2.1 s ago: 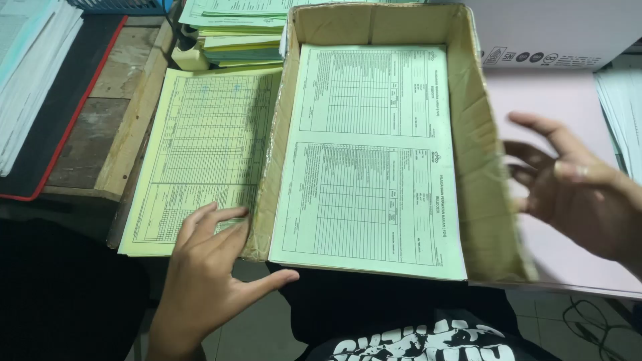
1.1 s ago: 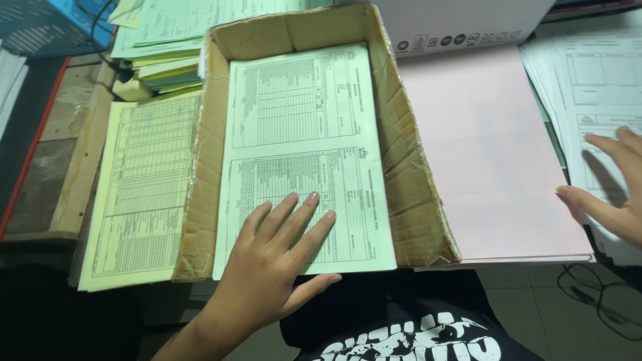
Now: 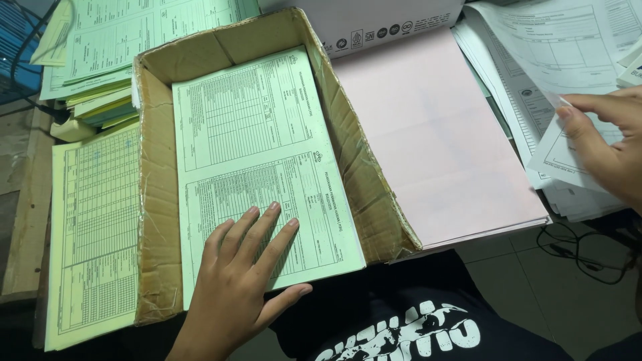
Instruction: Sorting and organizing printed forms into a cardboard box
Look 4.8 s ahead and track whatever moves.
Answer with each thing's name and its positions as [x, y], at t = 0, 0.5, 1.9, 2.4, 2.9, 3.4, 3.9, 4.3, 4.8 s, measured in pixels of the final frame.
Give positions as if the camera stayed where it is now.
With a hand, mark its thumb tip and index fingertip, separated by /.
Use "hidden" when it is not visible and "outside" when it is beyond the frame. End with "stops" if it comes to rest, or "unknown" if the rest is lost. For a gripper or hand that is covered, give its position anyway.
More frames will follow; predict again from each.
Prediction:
white printed form: [572, 85] [445, 109] [261, 181] [279, 180] stops
yellow printed form: [95, 233] [95, 233] [95, 233] [95, 233] [95, 233] [95, 233] [95, 233] [100, 246] [77, 240]
left hand: [312, 287]/[295, 224] [310, 284]/[293, 227] [241, 262]/[245, 259] [204, 315]/[244, 293] [261, 321]/[169, 263] [176, 328]/[164, 269] [211, 296]/[172, 250] [139, 283]/[130, 269] [181, 310]/[181, 273]
right hand: [567, 109]/[560, 97] [500, 123]/[476, 98] [297, 240]/[255, 224] [370, 288]/[300, 235] [371, 142]/[355, 99] [357, 138]/[348, 99] [334, 152]/[319, 139] [326, 146]/[311, 135] [297, 157]/[255, 82]

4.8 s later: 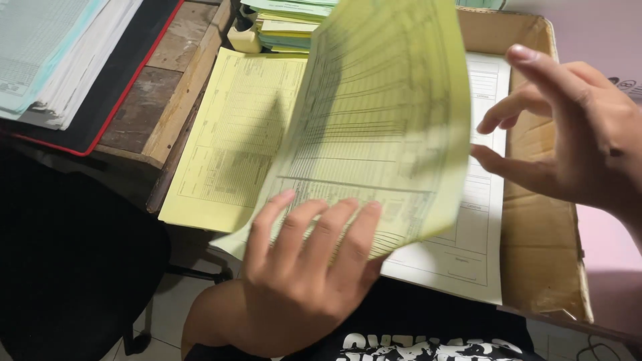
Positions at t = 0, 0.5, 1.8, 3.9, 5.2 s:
yellow printed form: [366, 135] [370, 166] [365, 175] [375, 170] [375, 170]
green four-panel form: hidden hidden hidden [378, 32] [401, 196]
left hand: [380, 244]/[373, 210] [345, 254]/[348, 235] [388, 306]/[389, 242] [358, 59]/[346, 62] [345, 278]/[358, 277]
right hand: [474, 154]/[509, 62] [466, 163]/[423, 147] [418, 185]/[415, 133] [418, 164]/[433, 94] [511, 133]/[487, 121]

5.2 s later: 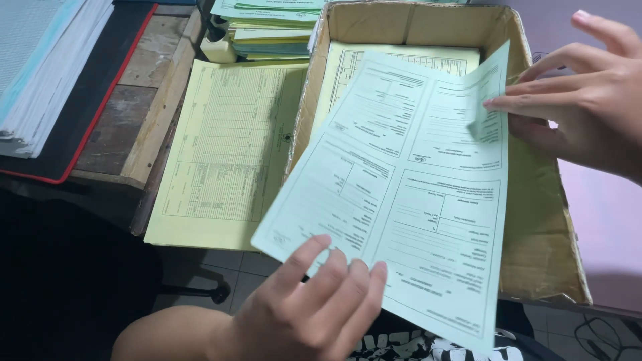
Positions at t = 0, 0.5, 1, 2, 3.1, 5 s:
green four-panel form: [401, 186] [391, 162] [396, 156] [396, 156] [396, 145] [397, 153]
stack of printed forms: hidden hidden hidden [402, 162] [409, 179] [396, 164]
left hand: [364, 275]/[376, 273] [390, 266]/[393, 256] [347, 278]/[321, 225] [403, 303]/[403, 266] [374, 244]/[398, 232] unknown
right hand: [505, 113]/[482, 102] [456, 300]/[442, 233] [477, 234]/[451, 174] [501, 101]/[503, 97] stops

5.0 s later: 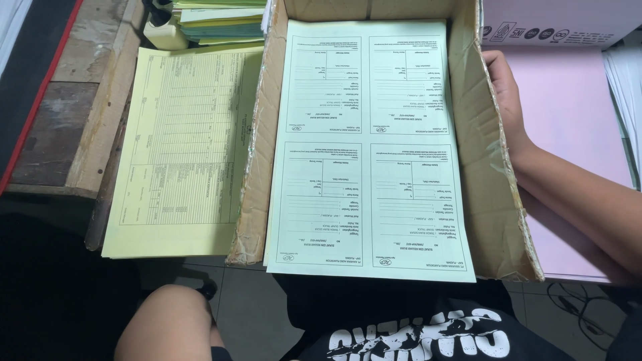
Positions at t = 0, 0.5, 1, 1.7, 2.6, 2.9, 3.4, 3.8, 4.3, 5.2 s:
green four-panel form: [368, 140] [368, 140] [368, 140] [368, 140] [368, 140] [368, 140] [375, 135] [384, 139] stops
stack of printed forms: [368, 152] [368, 152] [368, 152] [368, 152] [368, 152] [368, 152] [377, 150] [385, 154] stops
right hand: [467, 79]/[472, 76] [461, 78]/[465, 76] [465, 79]/[469, 77] [471, 76]/[475, 56] [475, 76]/[473, 55] [476, 81]/[473, 57] [483, 75]/[475, 55] [480, 76]/[474, 56] stops

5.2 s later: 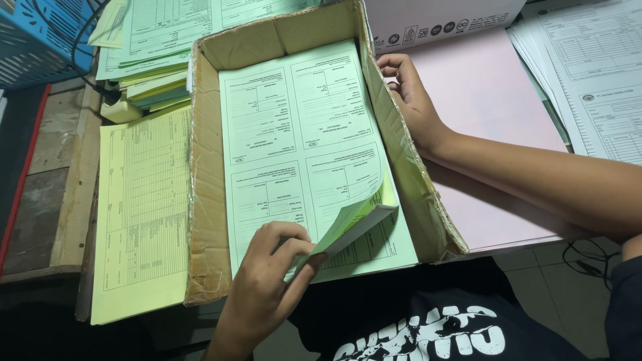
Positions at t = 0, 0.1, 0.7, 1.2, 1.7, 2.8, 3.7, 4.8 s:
pink paper sheet: [481, 110] [481, 110] [481, 110] [497, 102] [518, 167] [489, 129] stops
left hand: [318, 258]/[312, 254] [320, 259]/[310, 260] [330, 270]/[322, 259] [341, 283]/[327, 259] [343, 282]/[328, 259] [341, 277]/[331, 257] [320, 272]/[302, 231] [337, 267]/[336, 248]
right hand: [380, 87]/[375, 67] [381, 89]/[375, 69] [386, 78]/[381, 64] [403, 44]/[391, 57] [416, 66]/[406, 60] [464, 241]/[443, 164] [465, 218]/[448, 161] [466, 217]/[458, 186]

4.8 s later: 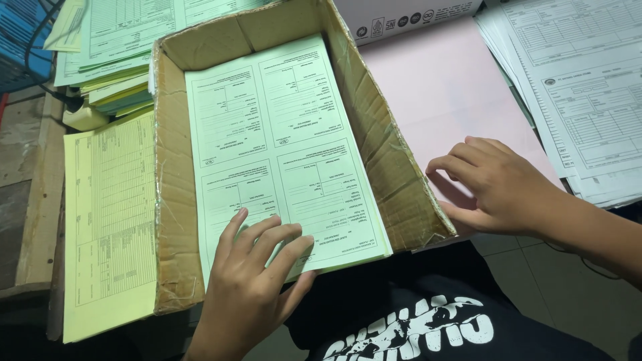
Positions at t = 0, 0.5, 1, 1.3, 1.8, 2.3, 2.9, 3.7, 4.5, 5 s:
green four-panel form: [276, 155] [276, 155] [276, 155] [276, 155] [276, 155] [276, 156] [270, 154] [269, 155] [250, 172] [290, 140]
left hand: [312, 263]/[308, 244] [327, 275]/[310, 240] [327, 276]/[311, 238] [326, 275]/[310, 240] [321, 272]/[312, 242] [298, 256]/[298, 256] [296, 253]/[290, 242] [281, 260]/[276, 260] [262, 289]/[271, 282] [258, 306]/[266, 297]
right hand: [439, 205]/[430, 174] [527, 141]/[538, 96] [552, 138]/[575, 99] [516, 174]/[517, 117] [488, 203]/[478, 151] [490, 204]/[474, 150] [490, 229]/[465, 181] [484, 214]/[469, 195] [417, 231]/[379, 166] [365, 163]/[327, 147]

